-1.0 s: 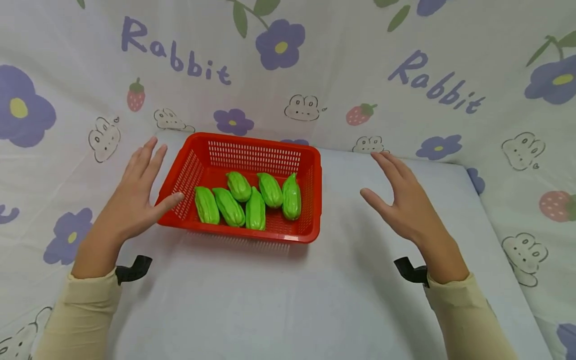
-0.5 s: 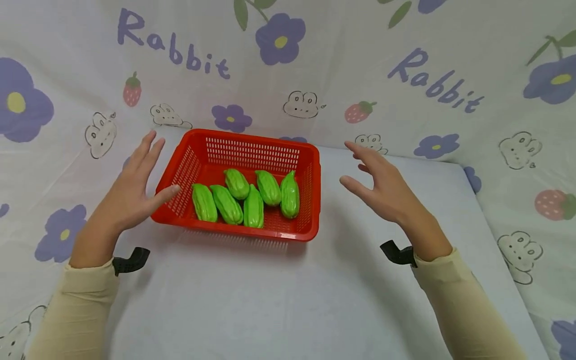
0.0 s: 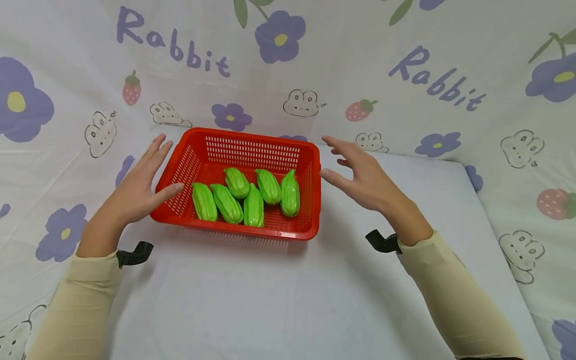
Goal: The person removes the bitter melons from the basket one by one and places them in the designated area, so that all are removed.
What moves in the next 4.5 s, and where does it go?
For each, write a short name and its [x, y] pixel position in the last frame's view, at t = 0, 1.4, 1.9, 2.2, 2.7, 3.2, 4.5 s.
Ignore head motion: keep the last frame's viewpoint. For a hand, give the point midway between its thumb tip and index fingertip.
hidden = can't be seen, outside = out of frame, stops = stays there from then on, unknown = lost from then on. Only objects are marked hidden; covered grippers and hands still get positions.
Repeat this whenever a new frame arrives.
left hand: [194, 165] [207, 175] [198, 175] stops
right hand: [323, 158] [283, 146] [267, 143] [260, 147] [250, 152] [244, 158] [237, 178]

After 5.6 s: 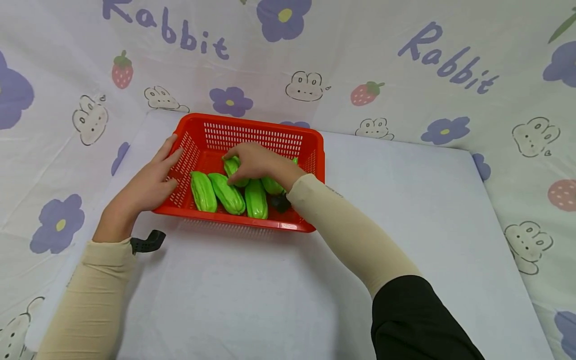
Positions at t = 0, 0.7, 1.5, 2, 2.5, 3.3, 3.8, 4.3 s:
green bitter melon: [236, 171] [238, 165] [246, 160] [251, 156] [260, 150] [276, 144] [280, 142] [287, 138]
right hand: [236, 172] [238, 167] [245, 162] [250, 158] [258, 152] [272, 146] [278, 144] [284, 141]

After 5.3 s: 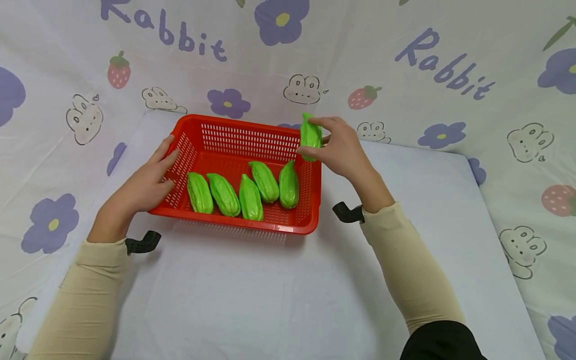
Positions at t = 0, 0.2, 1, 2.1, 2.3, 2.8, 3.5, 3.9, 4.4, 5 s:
green bitter melon: [311, 138] [316, 141] [330, 147] [336, 158] [336, 161] [336, 167] stops
right hand: [307, 140] [312, 141] [326, 147] [332, 158] [331, 159] [331, 165] stops

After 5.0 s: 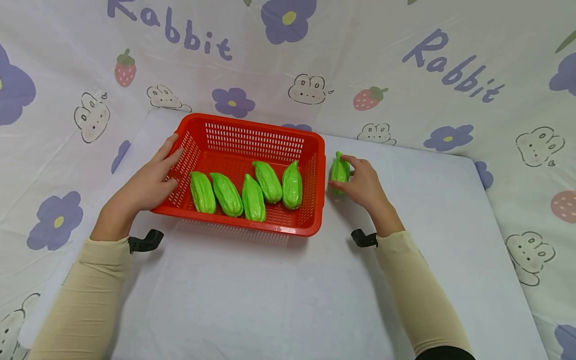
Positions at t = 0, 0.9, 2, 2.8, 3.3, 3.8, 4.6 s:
right hand: [336, 171] [339, 168] [333, 149] [315, 142] [304, 141] [293, 140] [274, 148]

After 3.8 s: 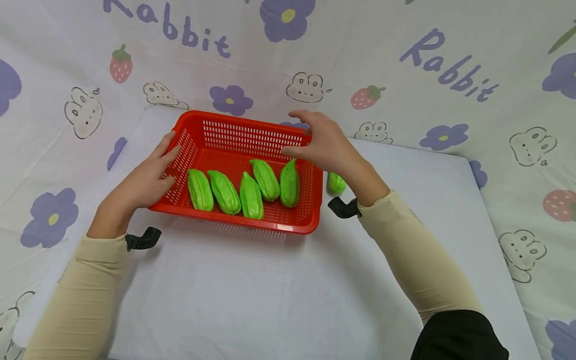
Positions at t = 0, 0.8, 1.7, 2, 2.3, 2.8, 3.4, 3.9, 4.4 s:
right hand: [291, 138] [272, 146] [263, 155] [262, 159] [261, 164] [263, 168] [264, 173] [265, 173] [267, 167]

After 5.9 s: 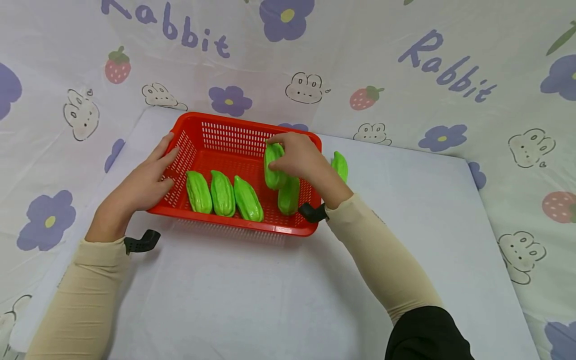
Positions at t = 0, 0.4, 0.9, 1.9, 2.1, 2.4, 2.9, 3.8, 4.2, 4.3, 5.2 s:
green bitter melon: [275, 165] [281, 161] [288, 157] [312, 151] [317, 149] [326, 148] [341, 150] [361, 164] [363, 168] [364, 169] [365, 176]
right hand: [275, 157] [281, 153] [288, 149] [311, 143] [316, 141] [325, 140] [338, 143] [357, 155] [359, 159] [359, 159] [359, 167]

